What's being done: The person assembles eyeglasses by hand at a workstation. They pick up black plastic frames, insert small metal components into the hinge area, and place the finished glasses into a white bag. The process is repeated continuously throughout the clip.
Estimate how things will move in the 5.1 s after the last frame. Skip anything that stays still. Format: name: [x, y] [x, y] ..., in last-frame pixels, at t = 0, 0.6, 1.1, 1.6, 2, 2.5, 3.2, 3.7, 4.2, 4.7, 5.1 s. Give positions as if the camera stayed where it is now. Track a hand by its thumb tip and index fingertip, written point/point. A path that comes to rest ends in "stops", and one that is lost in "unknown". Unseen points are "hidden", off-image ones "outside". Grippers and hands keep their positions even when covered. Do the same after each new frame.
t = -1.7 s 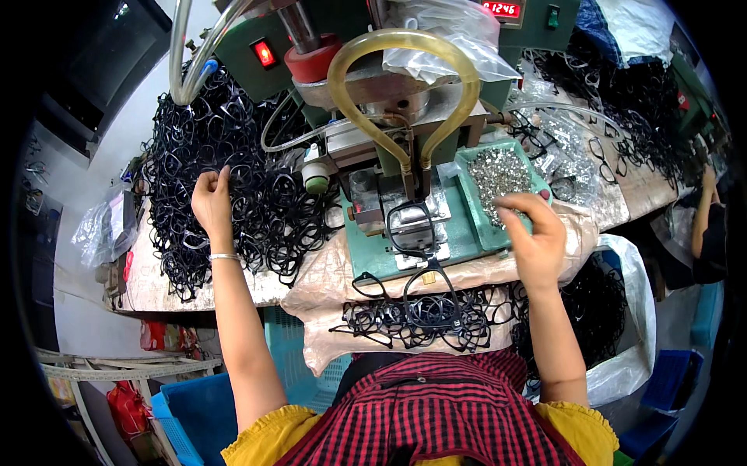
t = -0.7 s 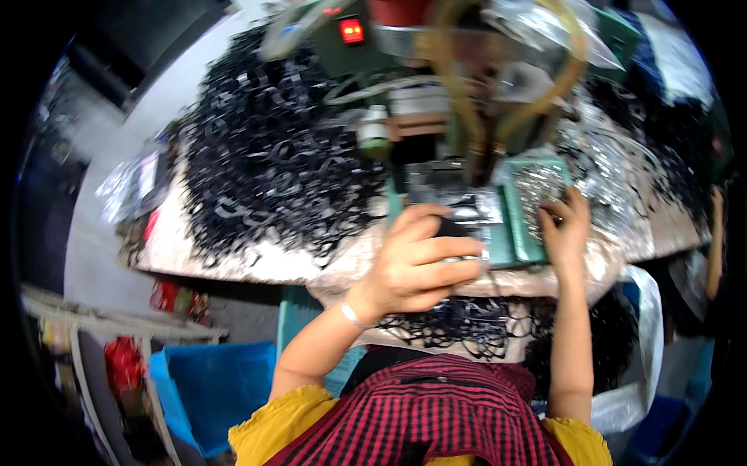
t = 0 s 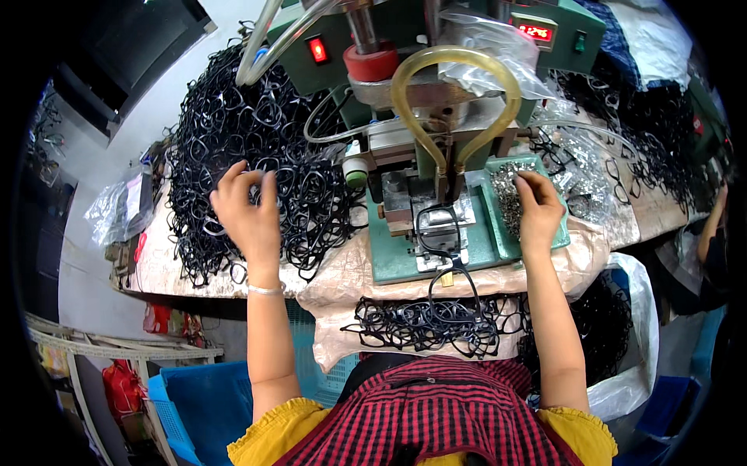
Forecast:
black eyeglass frame: hidden hidden [291, 228] [442, 254] [461, 254] [447, 264] [447, 264] hidden hidden hidden hidden
black eyeglass frame: hidden hidden hidden hidden hidden hidden hidden [438, 344] [328, 164] [407, 302] [453, 267]
left hand: [275, 179]/[263, 182] [279, 182]/[276, 188] [300, 225]/[309, 239] [485, 318]/[456, 307] [486, 318]/[464, 302] [281, 215]/[279, 200] [253, 177]/[269, 177] [431, 353]/[439, 340] [324, 180]/[322, 165] [422, 312]/[416, 307] [444, 281]/[452, 271]
right hand: [520, 182]/[521, 175] [520, 230]/[520, 216] [463, 198]/[480, 164] [512, 205]/[518, 188] [528, 202]/[530, 197] [527, 186]/[528, 179] [548, 219]/[549, 212] [454, 199]/[465, 168] [451, 203]/[464, 173] [454, 205]/[474, 189] [556, 205]/[557, 198]

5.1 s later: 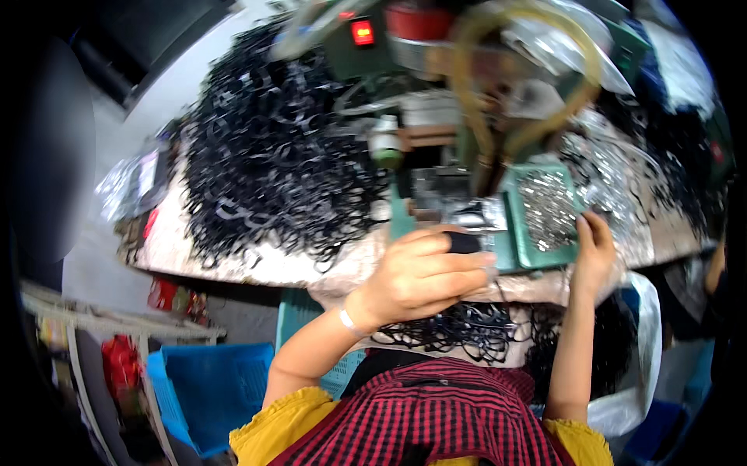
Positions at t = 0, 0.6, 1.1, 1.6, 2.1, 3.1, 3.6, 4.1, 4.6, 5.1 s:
black eyeglass frame: hidden hidden hidden [325, 210] [352, 270] [312, 156] [324, 157] [327, 162] [338, 175] [482, 262]
left hand: [468, 287]/[479, 277] [249, 180]/[240, 168] [278, 128]/[270, 131] [315, 192]/[321, 188] [386, 294]/[389, 276] [364, 169]/[362, 147] [369, 172]/[371, 146] [374, 176]/[368, 153] [399, 193]/[396, 183] [468, 284]/[485, 272]
right hand: [580, 218]/[582, 211] [549, 207]/[549, 198] [566, 254]/[568, 248] [492, 202]/[512, 176] [491, 213]/[507, 172] [514, 168]/[510, 164] [549, 204]/[553, 201] [511, 201]/[512, 190] [487, 214]/[506, 175] [543, 219]/[546, 212]

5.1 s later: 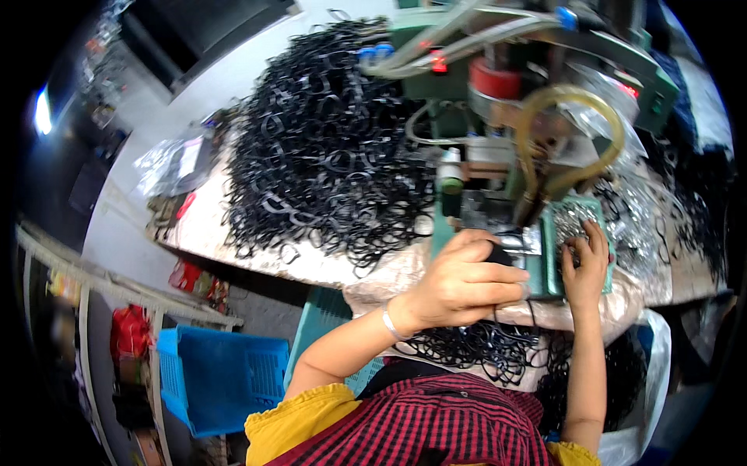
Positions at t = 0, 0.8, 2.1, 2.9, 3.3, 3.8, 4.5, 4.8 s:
black eyeglass frame: hidden hidden [470, 270] [509, 287] [509, 287] [509, 287] hidden hidden
black eyeglass frame: hidden hidden hidden hidden hidden [324, 178] [448, 338] [502, 296]
left hand: [500, 301]/[516, 291] [354, 161]/[346, 165] [476, 297]/[476, 287] [365, 265]/[360, 256] [367, 186]/[377, 175] [327, 166]/[320, 159] [474, 277]/[489, 296] [518, 272]/[526, 286]
right hand: [571, 249]/[574, 242] [593, 242]/[594, 236] [538, 247]/[554, 210] [603, 253]/[604, 247] [569, 230]/[571, 224] [564, 254]/[566, 246] [530, 240]/[548, 204] [574, 247]/[578, 237]

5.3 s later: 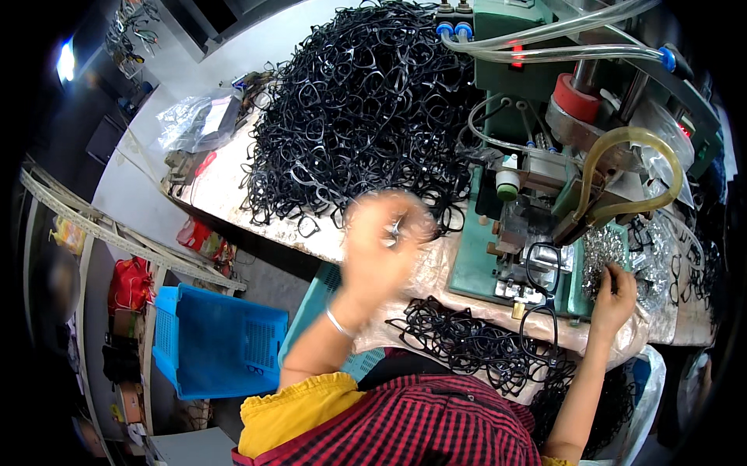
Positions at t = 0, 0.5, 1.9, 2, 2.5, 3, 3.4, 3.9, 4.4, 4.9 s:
black eyeglass frame: hidden hidden hidden hidden hidden hidden [439, 216] [435, 244] [541, 315] [541, 299]
left hand: [426, 223]/[416, 212] [321, 130]/[318, 129] [526, 314]/[536, 307] [524, 310]/[542, 303] [345, 139]/[341, 129] [374, 132]/[369, 124] [419, 190]/[435, 193] [413, 226]/[452, 226] [552, 285]/[556, 299] [340, 202]/[338, 201]
right hand: [609, 273]/[611, 268] [608, 268]/[611, 260] [594, 270]/[600, 265] [600, 271]/[603, 271] [613, 271]/[615, 265] [614, 306]/[619, 299] [570, 244]/[589, 227] [564, 243]/[590, 213] [601, 273]/[607, 266] [608, 263]/[613, 261]

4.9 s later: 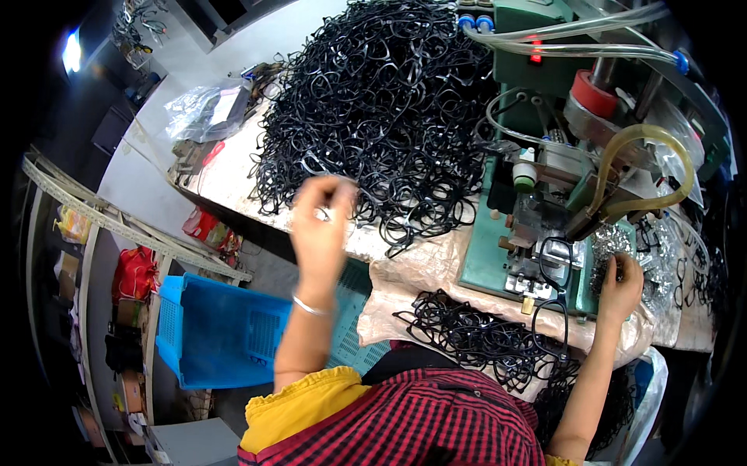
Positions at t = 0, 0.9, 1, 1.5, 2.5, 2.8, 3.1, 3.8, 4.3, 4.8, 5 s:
translucent gray eyeglass frame: [327, 172] [414, 125] [425, 172] [506, 295] [492, 251] [560, 193] [545, 160] [541, 151] [532, 285] [554, 301] [557, 306]
left hand: [352, 192]/[350, 190] [407, 117]/[409, 128] [402, 155]/[412, 166] [490, 289]/[489, 299] [466, 262]/[459, 242] [526, 216]/[526, 188] [521, 166]/[519, 151] [515, 161]/[516, 143] [532, 265]/[528, 259] [530, 306]/[544, 300] [535, 308]/[547, 303]
right hand: [616, 262]/[621, 261] [618, 263]/[619, 256] [608, 269]/[612, 263] [586, 244]/[588, 237] [586, 216]/[591, 197] [548, 200]/[552, 178] [533, 194]/[549, 179] [571, 237]/[602, 211] [584, 245]/[591, 222] [601, 238]/[604, 228] [639, 292]/[642, 284]

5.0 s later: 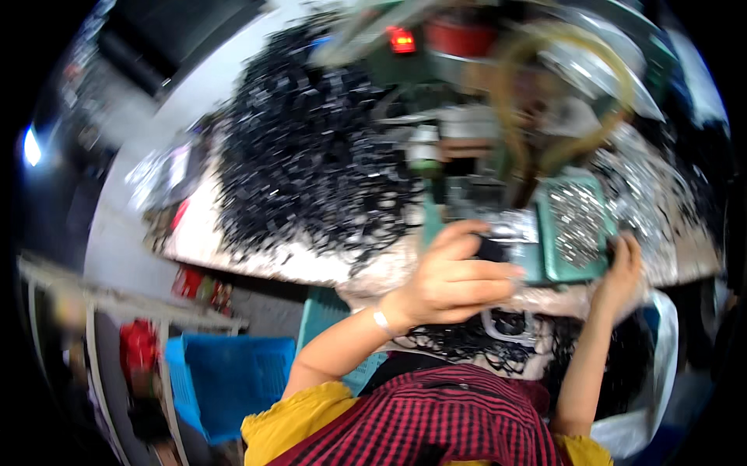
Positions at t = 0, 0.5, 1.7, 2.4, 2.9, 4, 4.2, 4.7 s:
black eyeglass frame: hidden hidden [376, 225] [505, 269] [504, 280] stops
left hand: [493, 297]/[503, 289] [471, 439]/outside [343, 206]/[367, 216] [527, 344]/[500, 313] [473, 351]/[459, 321] [324, 151]/[334, 165] [320, 167]/[325, 167] [281, 119]/[292, 122]
right hand: [619, 242]/[620, 234] [594, 201]/[592, 190] [523, 212]/[537, 192] [575, 232]/[580, 221] [608, 220]/[608, 216] [553, 225]/[556, 209] [523, 213]/[538, 189] [533, 241]/[545, 206]

